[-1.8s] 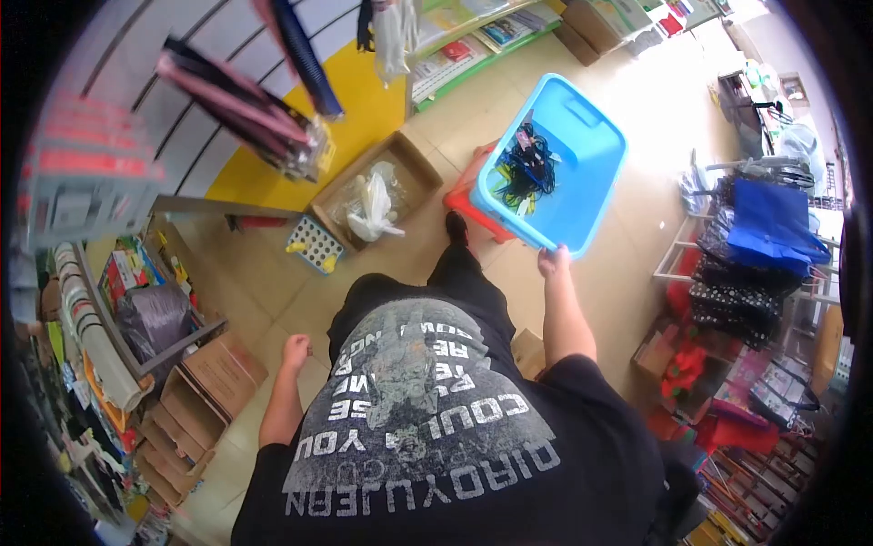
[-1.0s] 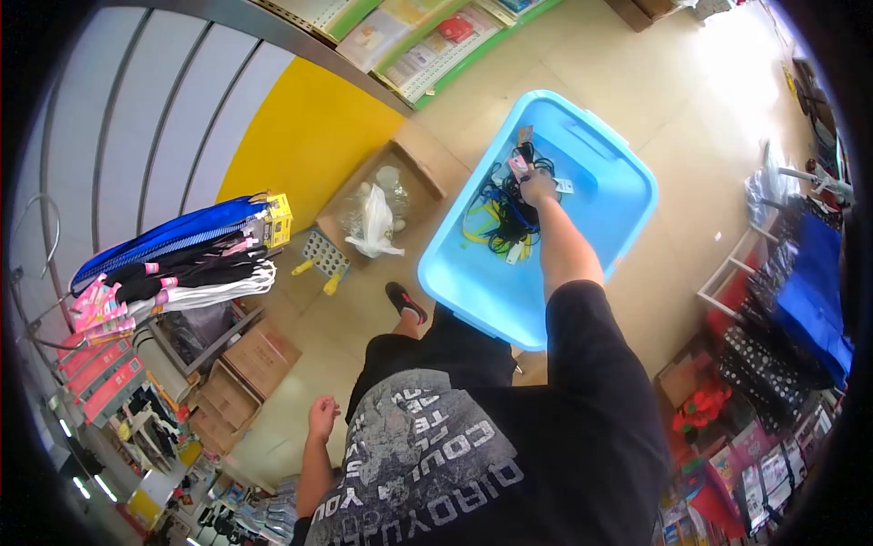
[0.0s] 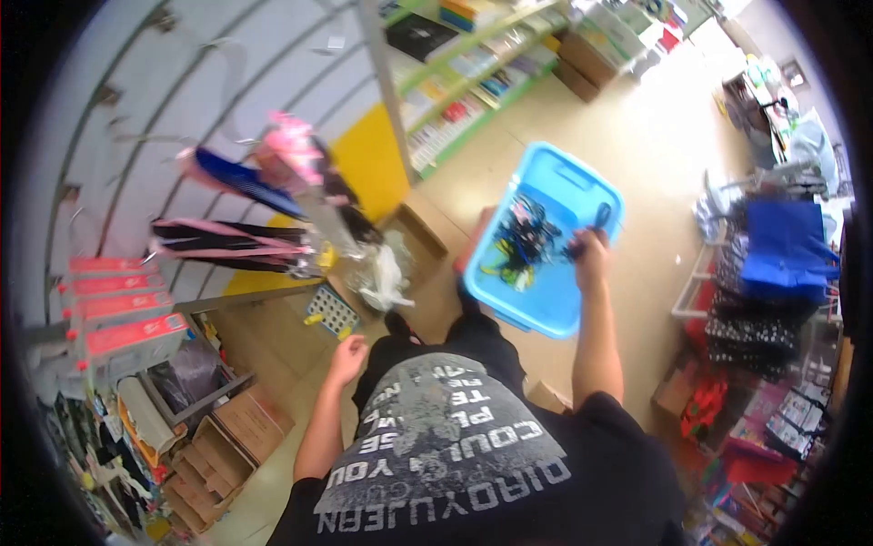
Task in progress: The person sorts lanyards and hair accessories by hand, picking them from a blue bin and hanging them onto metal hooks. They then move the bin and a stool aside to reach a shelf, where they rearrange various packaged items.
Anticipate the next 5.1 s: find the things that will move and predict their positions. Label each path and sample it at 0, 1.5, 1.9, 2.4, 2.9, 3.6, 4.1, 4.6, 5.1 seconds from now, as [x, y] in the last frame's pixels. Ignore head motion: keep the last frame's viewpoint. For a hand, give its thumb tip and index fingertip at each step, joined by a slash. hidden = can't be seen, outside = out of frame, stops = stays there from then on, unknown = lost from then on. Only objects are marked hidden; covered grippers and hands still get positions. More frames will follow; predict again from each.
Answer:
black shoelace bundle with orange card: [589, 235] [357, 168] [373, 177] [284, 230] [274, 241] [280, 230] [332, 206] [363, 203] [352, 208]
black shoelace bundle with orange card: hidden hidden hidden hidden [547, 233] [562, 231] [572, 218] [432, 215] [344, 228]
bunch of black and white shoelaces with pink cards: [314, 184] [345, 188] [367, 197] [302, 220] [298, 237] [302, 219] [344, 212] [368, 211] [362, 214]
left hand: [365, 348]/[362, 338] [323, 162]/[304, 134] [409, 223]/[361, 176] [354, 241]/[324, 222] [344, 248]/[314, 232] [353, 235]/[332, 218] [371, 245]/[357, 224] [367, 258]/[352, 231] [363, 265]/[356, 240]
right hand: [586, 233]/[586, 227] [377, 187]/[334, 150] [402, 272]/[398, 221] [518, 252]/[520, 242] [538, 241]/[543, 235] [552, 237]/[566, 222] [563, 216]/[572, 208] [424, 160]/[422, 182] [326, 164]/[329, 200]

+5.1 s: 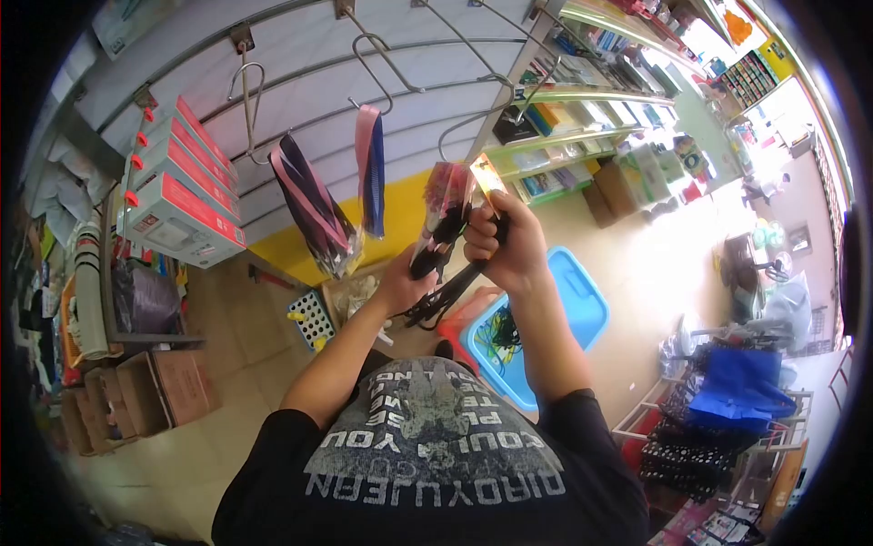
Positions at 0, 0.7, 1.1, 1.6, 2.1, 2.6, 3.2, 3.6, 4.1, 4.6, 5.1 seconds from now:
black shoelace bundle with orange card: [491, 239] [457, 219] [396, 220] [373, 231] [391, 228] [443, 228] [450, 233] [452, 232] [450, 236] hidden hidden
black shoelace bundle with pink card: [523, 311] [523, 311] [523, 311] [526, 318] [565, 322] [573, 271] [507, 221] [495, 221] [497, 237] [485, 230] [495, 230]
bunch of black and white shoelaces with pink cards: [436, 240] [481, 234] [450, 226] [427, 235] [444, 225] [446, 242] [439, 248] [440, 249] [446, 248] [441, 230] [462, 220]
left hand: [435, 278]/[433, 257] [476, 291]/[466, 266] [443, 279]/[436, 252] [413, 283]/[403, 262] [434, 279]/[424, 257] [439, 290]/[434, 278] [438, 296]/[434, 275] [442, 294]/[439, 280] [450, 296]/[444, 277] [449, 278]/[431, 239] [458, 280]/[445, 257]
right hand: [500, 194]/[493, 217] [465, 306]/[467, 294] [501, 323]/[500, 320] [518, 327]/[519, 322] [556, 329]/[557, 325] [570, 272]/[583, 252] [506, 225]/[502, 202] [501, 230]/[497, 210] [484, 249]/[495, 208] [460, 262]/[488, 212] [451, 312]/[459, 282]

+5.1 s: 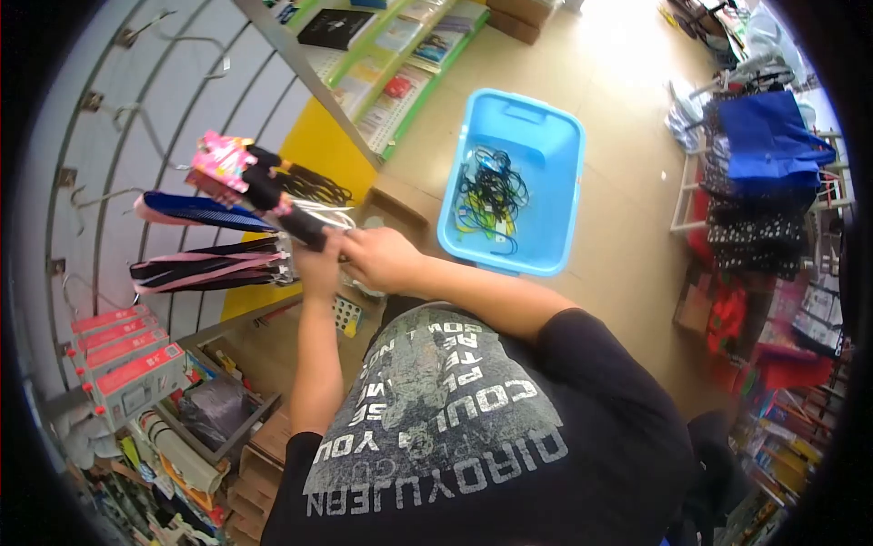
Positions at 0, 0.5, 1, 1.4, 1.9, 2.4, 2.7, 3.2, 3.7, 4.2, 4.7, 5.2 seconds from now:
black shoelace bundle with pink card: [266, 194] [246, 209] [237, 176] [237, 176] [237, 176] hidden hidden hidden hidden hidden hidden hidden
bunch of black and white shoelaces with pink cards: [273, 191] [265, 203] [254, 173] stops
long black shoelaces with blue card: hidden [485, 181] [485, 181] [496, 171] [530, 154] [268, 296] [330, 155] [289, 187] [294, 181] [279, 131] stops
left hand: [338, 230]/[315, 218] [315, 248]/[297, 241] [315, 276]/[310, 268] [384, 324]/[380, 319] [400, 269]/[395, 254] [451, 265]/[427, 172] [382, 291]/[399, 282] [331, 309]/[361, 298] [347, 303]/[363, 290] [374, 292]/[354, 268] [370, 327]/[369, 320] [406, 376]/[403, 373]
right hand: [350, 267]/[334, 235] [496, 223]/[497, 217] [487, 179]/[489, 171] [504, 182]/[507, 172] [550, 152]/[553, 147] unknown

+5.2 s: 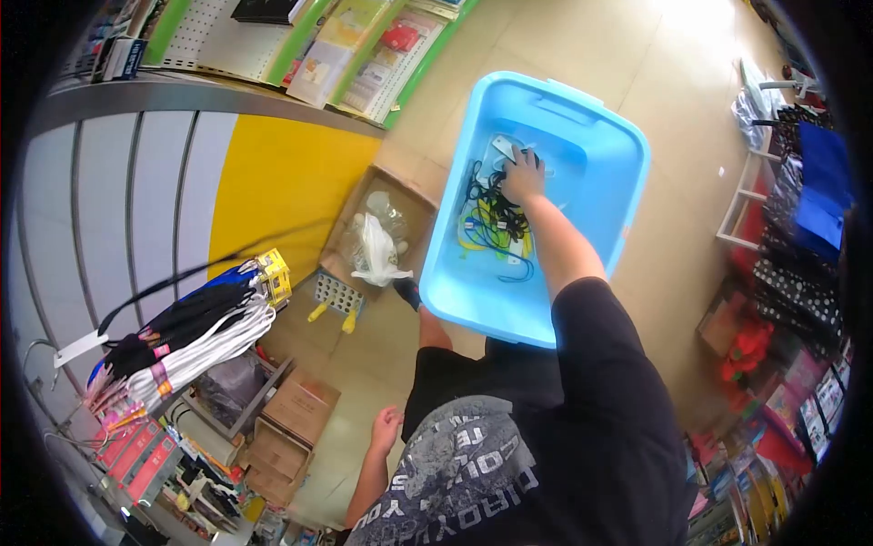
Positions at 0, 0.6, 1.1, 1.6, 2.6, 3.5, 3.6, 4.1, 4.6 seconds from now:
long black shoelaces with blue patterned card: [507, 188] [510, 193] [318, 531] [261, 397] [209, 350] [201, 339] [203, 338] [202, 336] [209, 329]
left hand: [398, 415]/[396, 408] [393, 388]/[386, 376] [373, 458]/[313, 427] [334, 421]/[338, 413] [333, 414]/[325, 397] [334, 403]/[326, 386] stops
right hand: [509, 181]/[508, 163] [524, 187]/[526, 175] outside [127, 463]/[123, 454] [70, 410]/[69, 397] [59, 420]/[56, 409] [57, 419]/[54, 408] [53, 409]/[48, 396] [61, 402]/[52, 385]

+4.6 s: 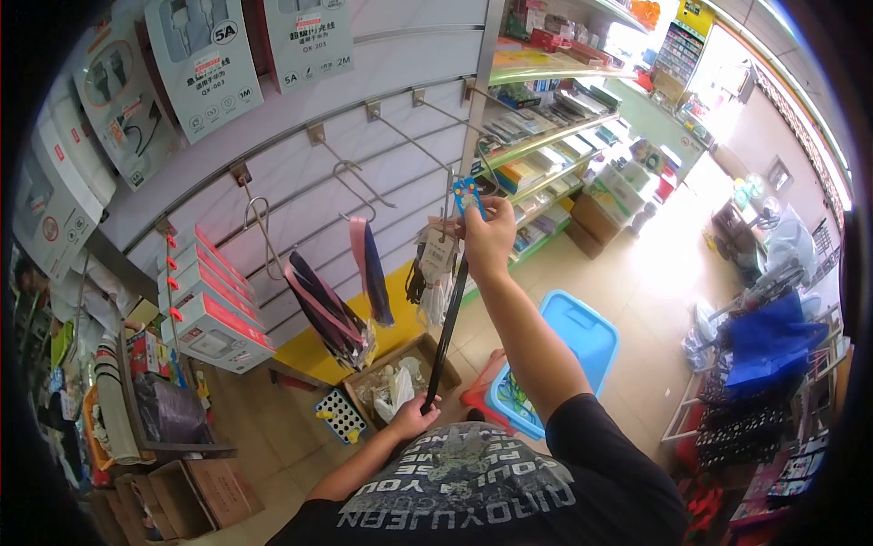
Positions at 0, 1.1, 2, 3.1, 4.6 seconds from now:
long black shoelaces with blue patterned card: [456, 293] [457, 254] stops
pink lanyard: hidden hidden [530, 388] [553, 355] [381, 327]
left hand: [438, 412]/[437, 400] [426, 429]/[419, 413] [445, 448]/[441, 443] [499, 395]/[495, 362] [349, 349]/[353, 346]
right hand: [471, 208]/[479, 203] [537, 371]/[539, 372] [527, 393]/[526, 393] [555, 356]/[561, 348] [412, 304]/[406, 308]

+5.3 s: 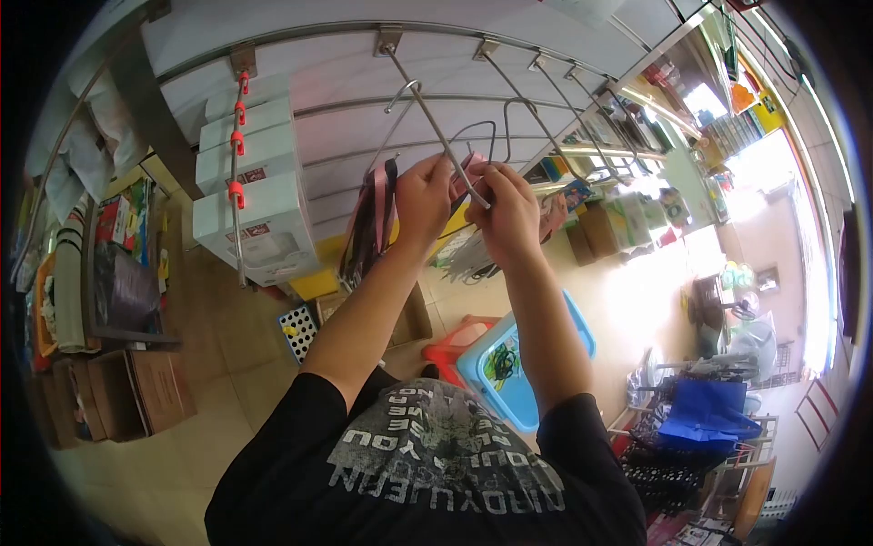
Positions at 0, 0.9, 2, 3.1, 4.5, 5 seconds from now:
pink lanyard: [461, 184] [446, 204] stops
blue lanyard: hidden hidden [496, 367] [507, 345] [463, 236] [447, 226]
left hand: [449, 156]/[467, 169] [406, 360]/[401, 348] [401, 430]/[393, 424] [489, 339]/[495, 328] [397, 310]/[399, 308] [398, 296]/[382, 278]
right hand: [493, 166]/[476, 176] [517, 378]/[516, 378] [487, 374]/[484, 371] [508, 358]/[501, 344] [527, 195]/[513, 189] [518, 200]/[521, 180]

